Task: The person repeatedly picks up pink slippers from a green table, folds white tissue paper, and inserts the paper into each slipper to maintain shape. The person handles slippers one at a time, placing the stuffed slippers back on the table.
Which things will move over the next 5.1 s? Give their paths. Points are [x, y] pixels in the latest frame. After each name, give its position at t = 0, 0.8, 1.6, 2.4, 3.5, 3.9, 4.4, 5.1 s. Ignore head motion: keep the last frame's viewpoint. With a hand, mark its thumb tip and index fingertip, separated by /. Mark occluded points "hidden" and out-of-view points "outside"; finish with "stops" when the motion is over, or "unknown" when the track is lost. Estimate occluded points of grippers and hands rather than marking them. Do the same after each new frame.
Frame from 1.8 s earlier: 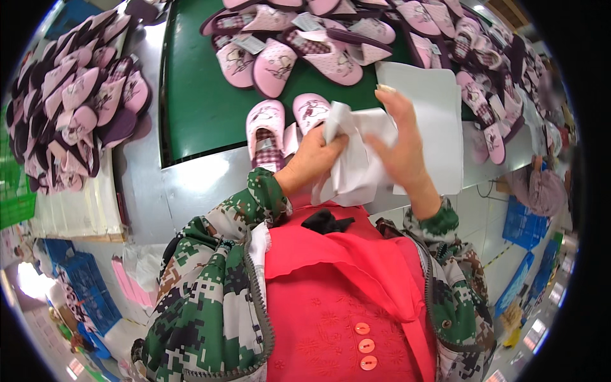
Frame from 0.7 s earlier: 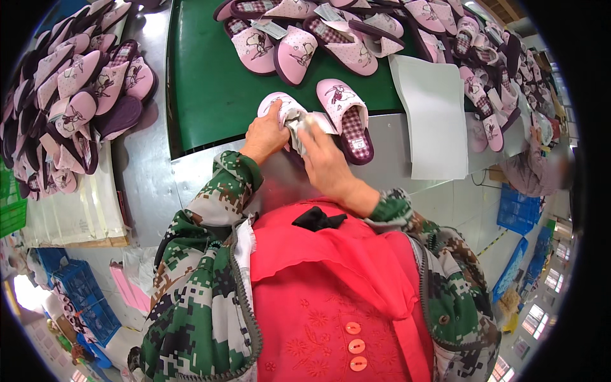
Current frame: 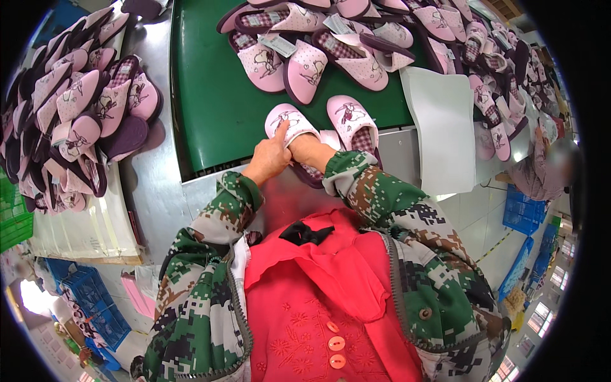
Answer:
pink slipper with plaid insole: [297, 139] [299, 155] [290, 148] [304, 144] stops
white tissue paper: hidden [433, 129] [433, 129] [395, 186] [404, 163] [360, 130] [368, 133] [376, 122]
left hand: [284, 150]/[284, 120] [289, 173]/[282, 132] [275, 144]/[265, 127] [397, 182]/[400, 166] [418, 139]/[412, 121] [389, 90]/[387, 83] [395, 143]/[391, 95] [421, 141]/[401, 113]
right hand: [284, 157]/[287, 155] [275, 171]/[274, 165] [439, 138]/[445, 118] [418, 166]/[418, 155] [434, 130]/[435, 124] [395, 156]/[389, 86] [397, 148]/[384, 126] [405, 122]/[397, 103]

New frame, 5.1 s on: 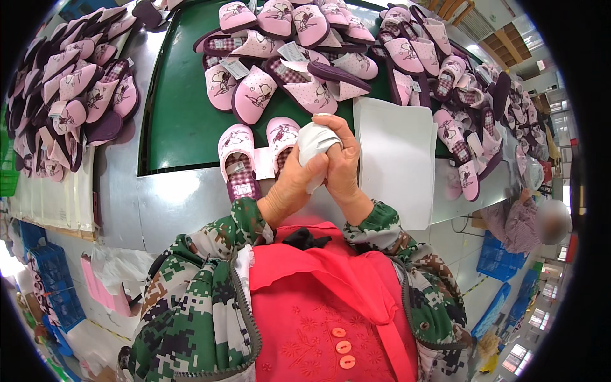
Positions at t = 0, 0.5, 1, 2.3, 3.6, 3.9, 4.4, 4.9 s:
pink slipper with plaid insole: [284, 148] [284, 148] [288, 156] [289, 154] [283, 147] [285, 147] [288, 146] [297, 138]
white tissue paper: [316, 148] [312, 208] [300, 175] [295, 161] hidden hidden hidden hidden
left hand: [325, 159]/[324, 135] [305, 224]/[315, 199] [280, 157]/[280, 132] [278, 160]/[288, 132] [283, 138]/[287, 117] [279, 137]/[287, 117] [281, 142]/[282, 117] [302, 168]/[305, 153]
right hand: [324, 144]/[314, 124] [315, 221]/[301, 179] [299, 185]/[304, 167] [286, 185]/[286, 165] [356, 169]/[362, 157] [396, 174]/[399, 163] [398, 175]/[402, 166] [398, 181]/[401, 179]

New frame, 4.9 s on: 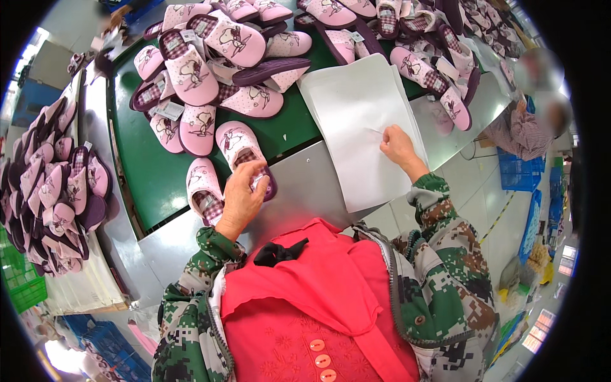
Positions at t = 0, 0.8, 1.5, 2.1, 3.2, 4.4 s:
white tissue paper: [363, 132] [333, 165] [304, 207] [299, 212] [217, 235] [217, 248]
left hand: [267, 180]/[264, 165] [302, 200]/[300, 159] [279, 193]/[281, 182] [283, 193]/[278, 174] [204, 200]/[203, 178] [223, 242]/[247, 201]
right hand: [381, 143]/[384, 140] [358, 155]/[357, 151] [366, 146]/[366, 146] [267, 182]/[268, 173] [197, 261]/[215, 177] [232, 222]/[214, 203]

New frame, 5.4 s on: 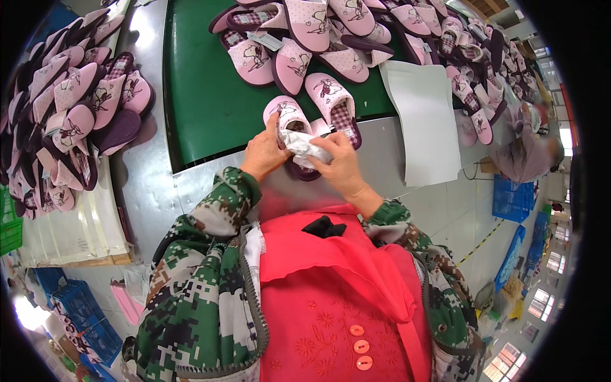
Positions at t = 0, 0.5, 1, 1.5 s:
white tissue paper: [305, 146] [306, 144] [297, 137] [294, 136]
right hand: [313, 159]/[316, 143] [305, 145]/[308, 131] [301, 149]/[296, 131] [297, 164]/[290, 143]

